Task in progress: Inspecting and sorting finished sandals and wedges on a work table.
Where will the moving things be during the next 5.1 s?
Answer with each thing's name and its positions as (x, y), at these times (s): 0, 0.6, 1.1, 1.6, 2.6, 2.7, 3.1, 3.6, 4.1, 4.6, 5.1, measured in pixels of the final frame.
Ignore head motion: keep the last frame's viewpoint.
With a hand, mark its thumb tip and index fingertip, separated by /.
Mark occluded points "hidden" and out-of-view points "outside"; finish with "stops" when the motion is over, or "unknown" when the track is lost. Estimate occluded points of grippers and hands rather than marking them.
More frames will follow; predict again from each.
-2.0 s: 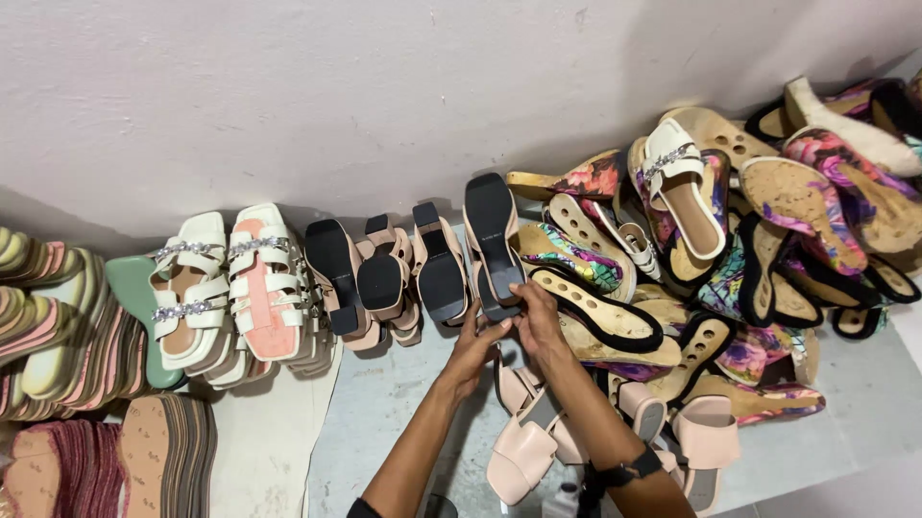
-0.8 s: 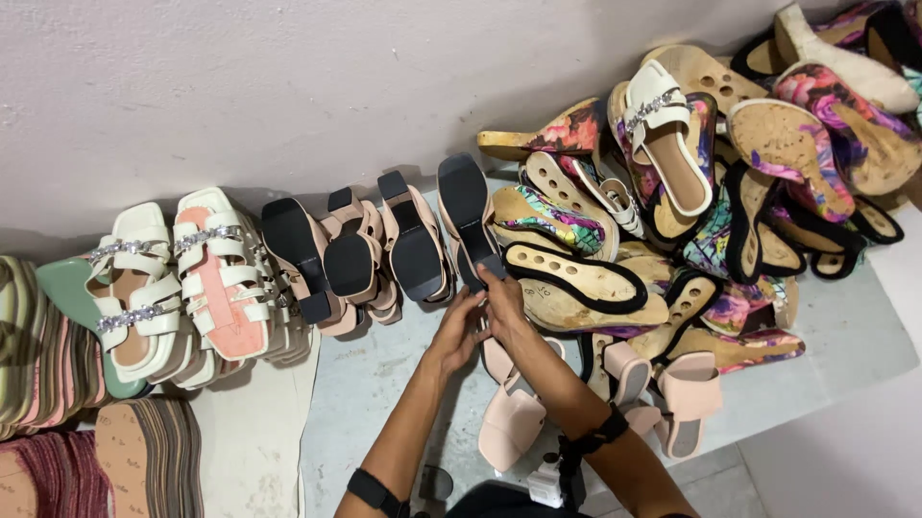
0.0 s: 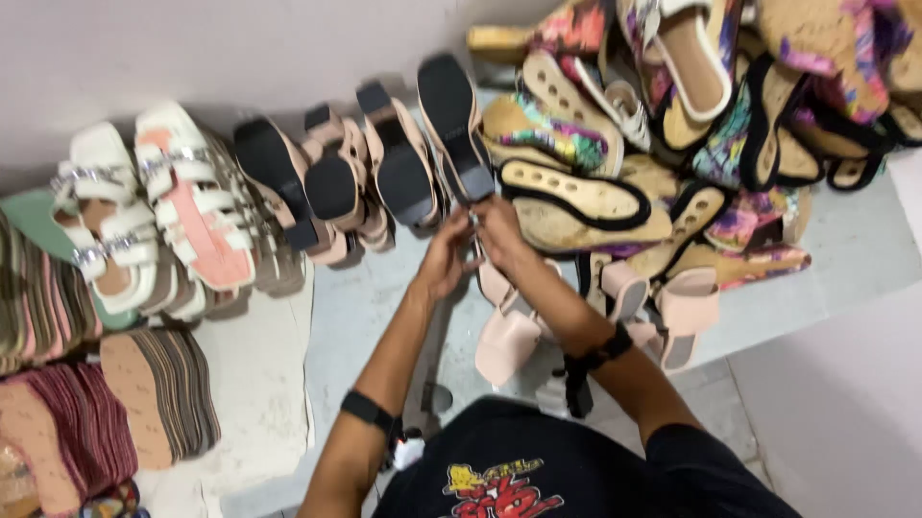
pink block-heel sandal with black sole: (511, 335) (511, 335) (512, 348) (524, 382) (414, 391) (412, 393) (403, 392) (398, 404) (419, 397) (397, 413) (373, 428)
pink block-heel sandal with black sole: (494, 283) (494, 283) (494, 283) (494, 283) (501, 306) (500, 309) (489, 288) (491, 339) (444, 434) (434, 414) (425, 389)
left hand: (462, 225)/(464, 208) (448, 305)/(449, 292) (482, 362)/(478, 341) (465, 351)/(478, 324) (447, 382)/(411, 350) (442, 379)/(411, 348) (414, 363)/(410, 347) (391, 364)/(428, 349) (399, 373)/(448, 355) (402, 412)/(432, 358) (404, 394)/(437, 359)
right hand: (475, 208)/(474, 198) (499, 286)/(489, 256) (511, 371)/(488, 338) (517, 375)/(517, 343) (505, 321)/(503, 310) (509, 324)/(507, 311) (509, 317)/(518, 261) (481, 370)/(474, 326) (467, 397)/(405, 410) (457, 406)/(394, 421) (423, 435)/(436, 377)

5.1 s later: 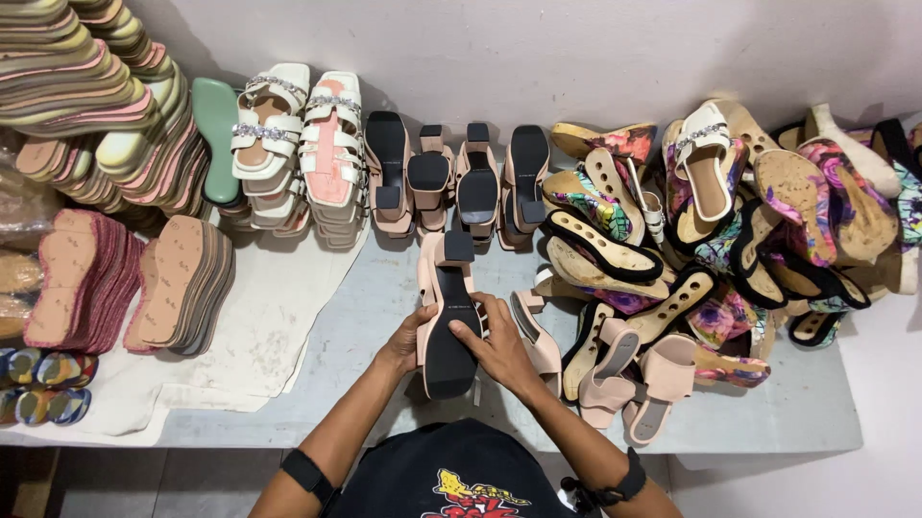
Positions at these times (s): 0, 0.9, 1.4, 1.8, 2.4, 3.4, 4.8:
pink block-heel sandal with black sole: (428, 295) (401, 303) (367, 247) (358, 164) (354, 139) (359, 150) (393, 160)
pink block-heel sandal with black sole: (452, 314) (422, 317) (390, 254) (377, 159) (368, 131) (372, 139) (390, 137)
pink block-heel sandal with black sole: (537, 338) (537, 338) (537, 338) hidden hidden hidden (530, 315)
left hand: (434, 312)/(461, 306) (410, 316)/(422, 313) (372, 294)/(377, 278) (358, 218)/(364, 212) (354, 187)/(366, 186) (368, 194)/(367, 188) (481, 331)/(485, 327)
right hand: (453, 326)/(471, 298) (434, 347)/(447, 304) (402, 281)/(417, 247) (388, 182)/(393, 166) (380, 151)/(388, 143) (386, 164)/(405, 149) (522, 359)/(542, 346)

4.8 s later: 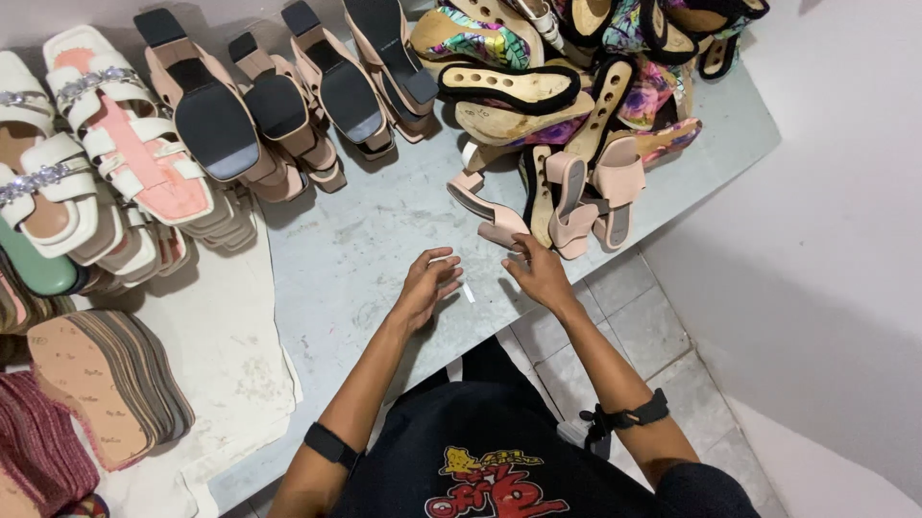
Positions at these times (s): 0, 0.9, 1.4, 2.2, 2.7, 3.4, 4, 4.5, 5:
pink block-heel sandal with black sole: (484, 210) (518, 239) (540, 281) (521, 245) (525, 258) (421, 292) (311, 291) (323, 287) (335, 272)
pink block-heel sandal with black sole: (617, 190) (617, 190) (617, 190) (614, 196) (637, 231) (439, 326) (366, 303) (360, 294) (366, 281)
left hand: (450, 261)/(451, 251) (506, 270)/(511, 223) (568, 275)/(560, 266) (525, 217)/(527, 216) (514, 224)/(532, 220) (432, 288)/(443, 263) (329, 281)/(324, 256) (354, 287)/(360, 261) (347, 266)/(374, 262)
right hand: (504, 264)/(515, 239) (560, 238)/(558, 234) (596, 244)/(583, 240) (611, 226)/(651, 177) (595, 237)/(644, 206) (462, 307)/(446, 299) (387, 415)/(370, 303) (376, 385)/(366, 285) (399, 315)/(390, 298)

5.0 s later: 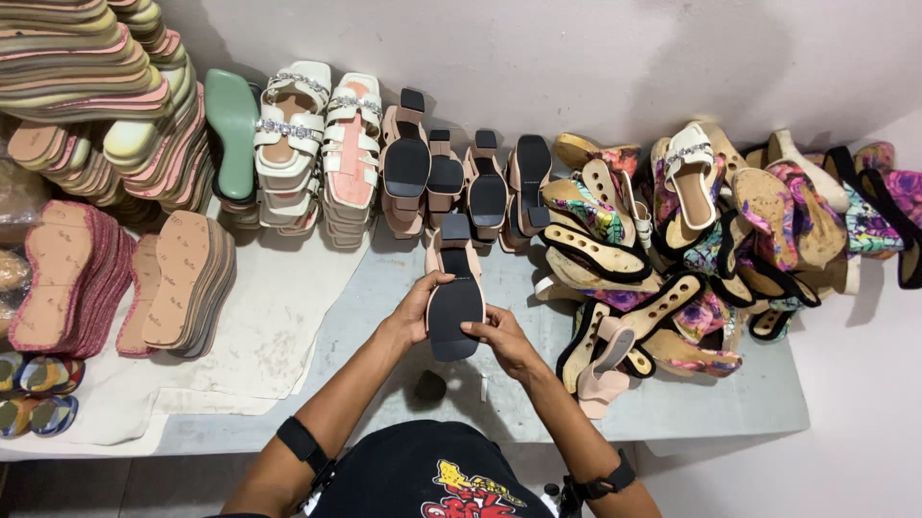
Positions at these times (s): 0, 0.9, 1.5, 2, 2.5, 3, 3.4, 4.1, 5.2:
pink block-heel sandal with black sole: (435, 273) (458, 141) (447, 134) (456, 159) (456, 160) (462, 174) (478, 168) stops
pink block-heel sandal with black sole: (454, 291) (474, 136) (461, 126) (459, 131) (459, 132) (466, 143) (481, 142) stops
pink block-heel sandal with black sole: (606, 367) (606, 367) (606, 367) (606, 367) (606, 367) (606, 367) (606, 367) (611, 347) (609, 355)
left hand: (448, 274)/(464, 283) (441, 212)/(448, 201) (441, 202)/(441, 193) (444, 201)/(441, 190) (444, 203)/(440, 189) (449, 214)/(441, 197) (455, 265)/(450, 247) (545, 341)/(543, 330) (630, 341)/(606, 334)
right hand: (465, 326)/(459, 314) (484, 170)/(482, 171) (470, 157)/(468, 158) (469, 153)/(462, 161) (477, 150)/(468, 160) (483, 157)/(482, 161) (513, 238)/(512, 231) (598, 365)/(607, 359) (629, 371)/(629, 371)

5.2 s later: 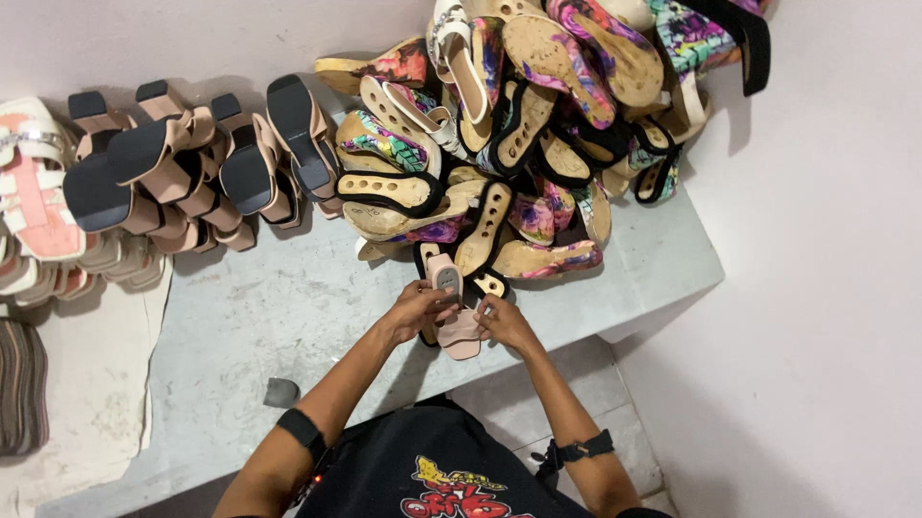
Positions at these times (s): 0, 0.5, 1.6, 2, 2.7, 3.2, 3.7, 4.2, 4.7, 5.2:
pink block-heel sandal with black sole: (452, 305) (437, 312) (308, 320) (286, 321) (270, 191) (258, 134) (254, 130) (247, 138) (241, 131) (241, 131)
left hand: (447, 291)/(438, 286) (425, 293)/(422, 288) (301, 397)/(288, 377) (256, 349)/(262, 339) (268, 218)/(273, 221) (256, 202)/(265, 190) (259, 198)/(262, 186) (251, 219)/(248, 201) (258, 302)/(270, 288) (290, 286)/(306, 272)
right hand: (474, 317)/(479, 315) (457, 329)/(465, 318) (311, 306)/(325, 278) (288, 295)/(292, 278) (280, 245)/(289, 236) (270, 170)/(276, 167) (269, 168)/(289, 163) (278, 197)/(299, 179) (326, 289)/(335, 267) (350, 280)/(363, 257)

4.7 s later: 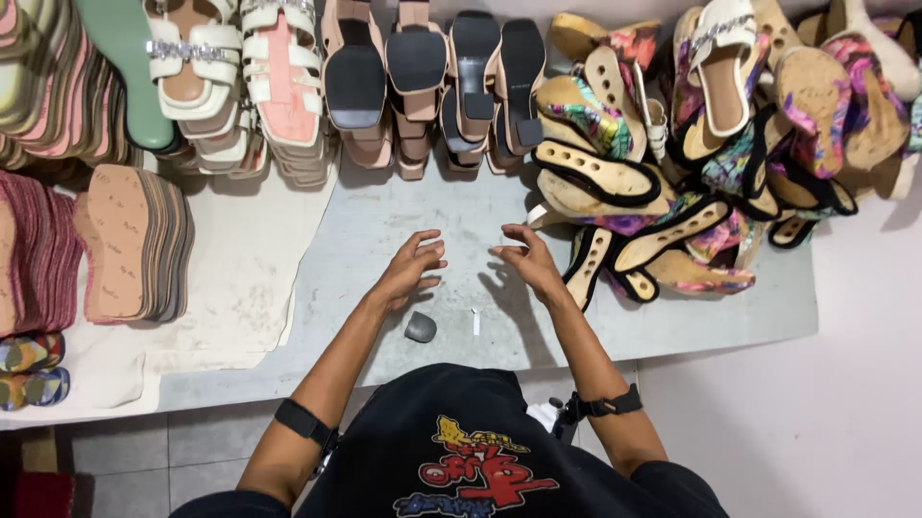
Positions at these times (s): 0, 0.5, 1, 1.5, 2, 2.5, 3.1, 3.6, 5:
white jeweled sandal with tan insole: (653, 121) (653, 121) (653, 121) (642, 95) (680, 79) (618, 95) (498, 228) (439, 268) (397, 348)
white jeweled sandal with pink insole: (722, 65) (722, 65) (722, 65) (722, 65) (722, 65) (662, 74) (609, 201) (566, 243) (439, 245)
left hand: (441, 252)/(439, 237) (493, 247)/(495, 234) (593, 126)/(586, 114) (627, 76)/(603, 63) (637, 55)/(626, 47) (549, 75)/(537, 66) (442, 196)/(440, 184) (405, 216)/(410, 218) (354, 280)/(357, 287)
right hand: (497, 253)/(502, 231) (548, 254)/(558, 234) (690, 146)/(716, 128) (670, 132)/(701, 107) (714, 111)/(784, 86) (677, 111)/(689, 88) (643, 191)/(649, 185) (617, 219)/(642, 187) (467, 359)/(460, 275)

